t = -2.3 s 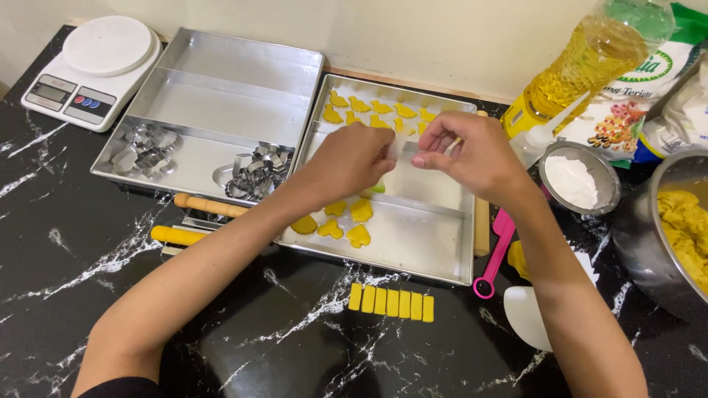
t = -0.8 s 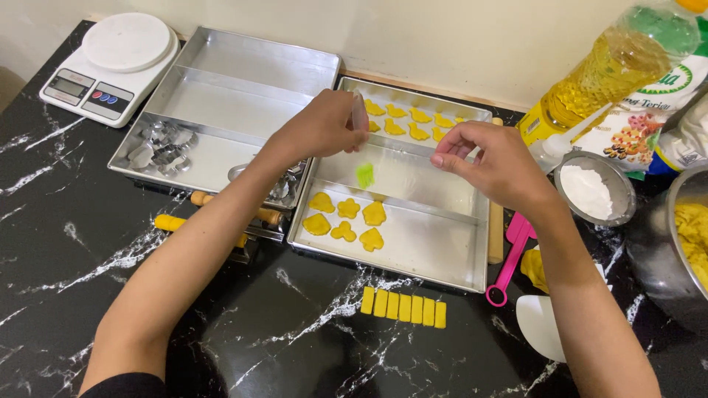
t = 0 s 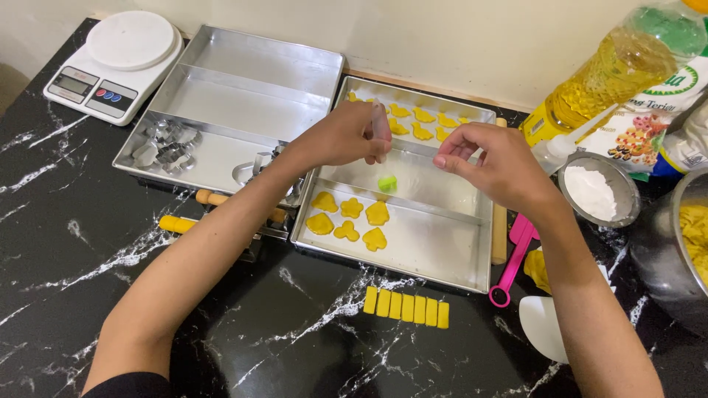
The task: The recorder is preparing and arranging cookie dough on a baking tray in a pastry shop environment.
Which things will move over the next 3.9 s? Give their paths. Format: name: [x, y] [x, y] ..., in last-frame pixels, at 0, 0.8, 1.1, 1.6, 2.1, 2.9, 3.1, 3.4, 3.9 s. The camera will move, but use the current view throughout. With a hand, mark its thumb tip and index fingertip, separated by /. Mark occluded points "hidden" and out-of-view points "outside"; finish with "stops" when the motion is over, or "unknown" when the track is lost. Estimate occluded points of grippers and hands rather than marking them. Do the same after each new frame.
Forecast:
pastry brush with green bristles and clear handle: [384, 151] [367, 142] [340, 154] [376, 130] [355, 139] [354, 122] [353, 128] [350, 132] [356, 131]
left hand: [386, 148]/[379, 145] [368, 146]/[363, 140] [344, 137]/[343, 130] [380, 134]/[370, 128] [357, 146]/[353, 139] [359, 122]/[356, 115] [348, 132]/[348, 132] [338, 137]/[343, 139] [357, 136]/[353, 133]
right hand: [435, 162]/[444, 156] [436, 162]/[445, 158] [435, 164]/[443, 159] [437, 165]/[443, 159] [435, 171]/[439, 164] [432, 178]/[435, 168] stops

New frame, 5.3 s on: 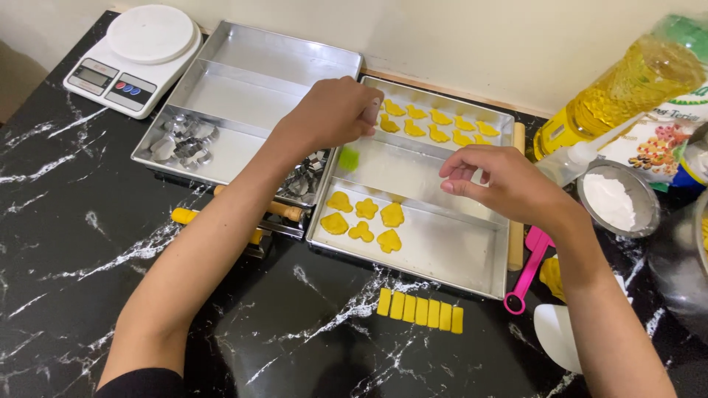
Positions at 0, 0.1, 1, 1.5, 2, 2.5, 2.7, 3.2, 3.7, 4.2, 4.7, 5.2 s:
pastry brush with green bristles and clear handle: [357, 137] [362, 127] [372, 140] [361, 127] [361, 133] [371, 146] [353, 142] [368, 170] [404, 152] [435, 126] [437, 125] [440, 121]
left hand: [367, 132]/[361, 121] [367, 123]/[367, 113] [377, 138]/[368, 128] [368, 106]/[364, 93] [370, 131]/[367, 119] [384, 143]/[365, 136] [366, 134]/[360, 120] [383, 144]/[379, 131] [419, 137]/[414, 112] [444, 115]/[436, 112] [444, 117]/[437, 117] [443, 120]/[440, 118]
right hand: [444, 187]/[445, 178] [442, 188]/[444, 178] [438, 191]/[441, 181] [440, 190]/[443, 179] [441, 192]/[443, 180] [442, 192]/[444, 181] [443, 192]/[446, 180] [447, 190]/[448, 177] [480, 184]/[481, 165] [493, 180]/[490, 167] stops

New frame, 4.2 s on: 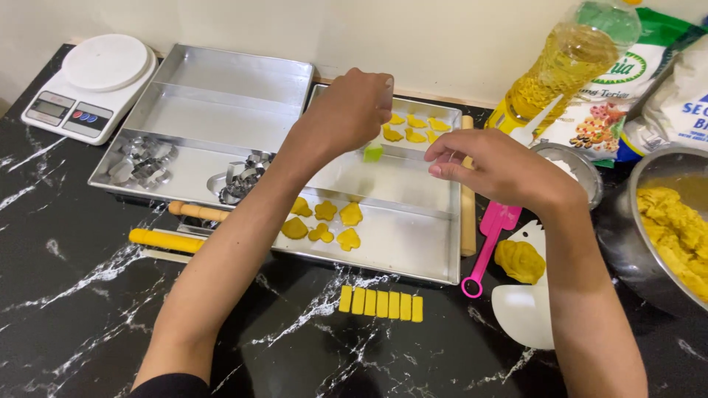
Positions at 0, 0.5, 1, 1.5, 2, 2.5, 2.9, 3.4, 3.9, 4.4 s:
pastry brush with green bristles and clear handle: [378, 125] [382, 124] [384, 120] [383, 119] [382, 119] [382, 117] [380, 116] [399, 123] [396, 124] [390, 120]
left hand: [385, 114]/[377, 112] [387, 116]/[381, 117] [387, 119]/[383, 117] [389, 112]/[380, 110] [386, 109]/[379, 107] [386, 107]/[380, 105] [384, 106]/[379, 104] [402, 119]/[396, 118] [394, 118]/[391, 117] [390, 112]/[389, 110]
right hand: [433, 170]/[433, 159] [435, 169]/[437, 161] [433, 170]/[435, 160] [432, 172]/[434, 160] [432, 171]/[434, 162] [431, 175]/[432, 162] [432, 175]/[432, 161] [441, 172]/[441, 159] [449, 170]/[446, 156] [450, 171]/[448, 154]

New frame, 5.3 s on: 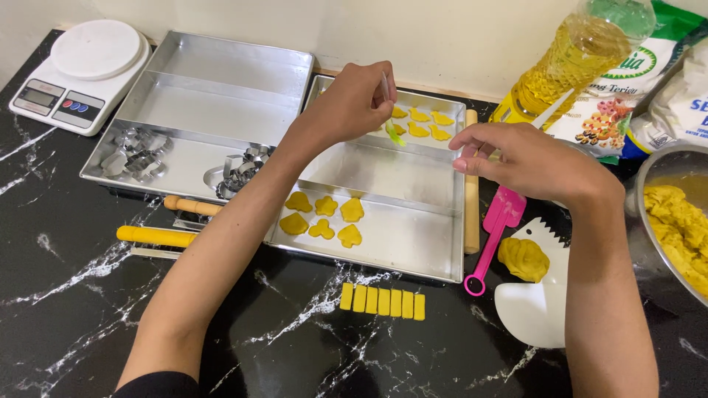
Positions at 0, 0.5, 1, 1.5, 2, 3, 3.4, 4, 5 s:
pastry brush with green bristles and clear handle: [389, 111] [387, 108] [405, 99] [444, 163] [382, 207] [366, 257] [365, 265] [359, 259] [371, 263]
left hand: [387, 102]/[385, 99] [386, 101]/[383, 99] [414, 90]/[400, 88] [464, 151]/[437, 138] [398, 198]/[380, 191] [380, 242]/[364, 237] [381, 250]/[364, 248] [374, 245]/[358, 238] [385, 259]/[374, 259]
right hand: [461, 164]/[457, 148] [453, 164]/[457, 148] [473, 155]/[471, 137] [515, 208]/[508, 190] [443, 267]/[443, 254] [421, 265]/[423, 259] stops

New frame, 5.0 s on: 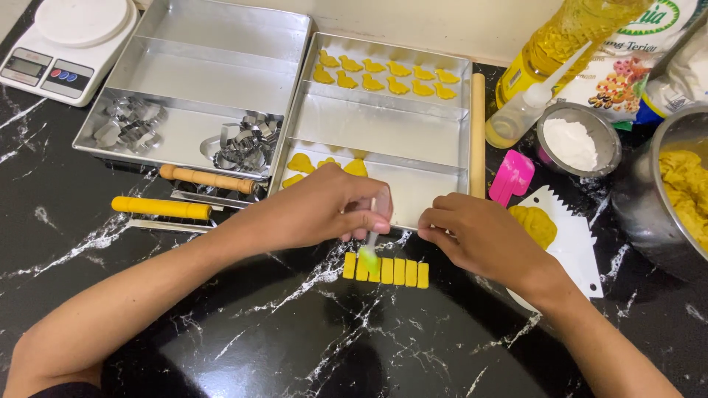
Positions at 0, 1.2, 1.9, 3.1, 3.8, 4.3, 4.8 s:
pastry brush with green bristles and clear handle: [374, 232] [364, 222] [373, 242] [366, 221] [368, 230] [366, 232] [367, 241]
left hand: [389, 228]/[377, 228] [361, 209]/[368, 212] [369, 223]/[380, 232] [362, 210]/[374, 218] [365, 214]/[375, 224] [357, 219]/[375, 230] [363, 232]/[375, 236]

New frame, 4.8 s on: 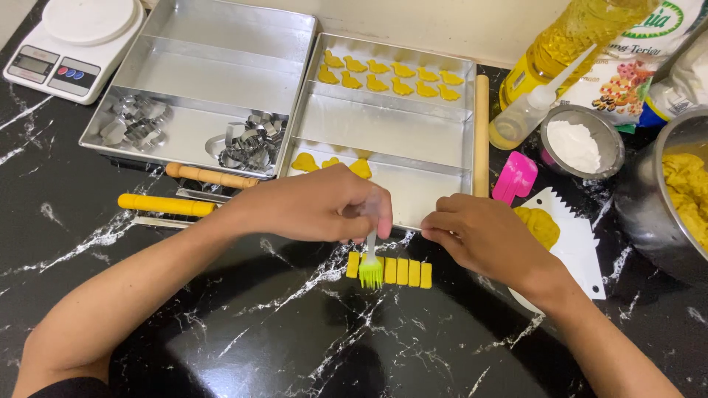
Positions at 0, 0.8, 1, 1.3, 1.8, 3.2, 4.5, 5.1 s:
pastry brush with green bristles and clear handle: [372, 240] [370, 233] [374, 237] [371, 233] [376, 220] [359, 234] [371, 229] [374, 230]
left hand: [367, 231]/[379, 236] [367, 220]/[377, 227] [370, 229]/[381, 234] [364, 222]/[377, 228] [372, 212]/[385, 219] [360, 216]/[369, 225] [369, 219]/[380, 230] [369, 219]/[383, 225]

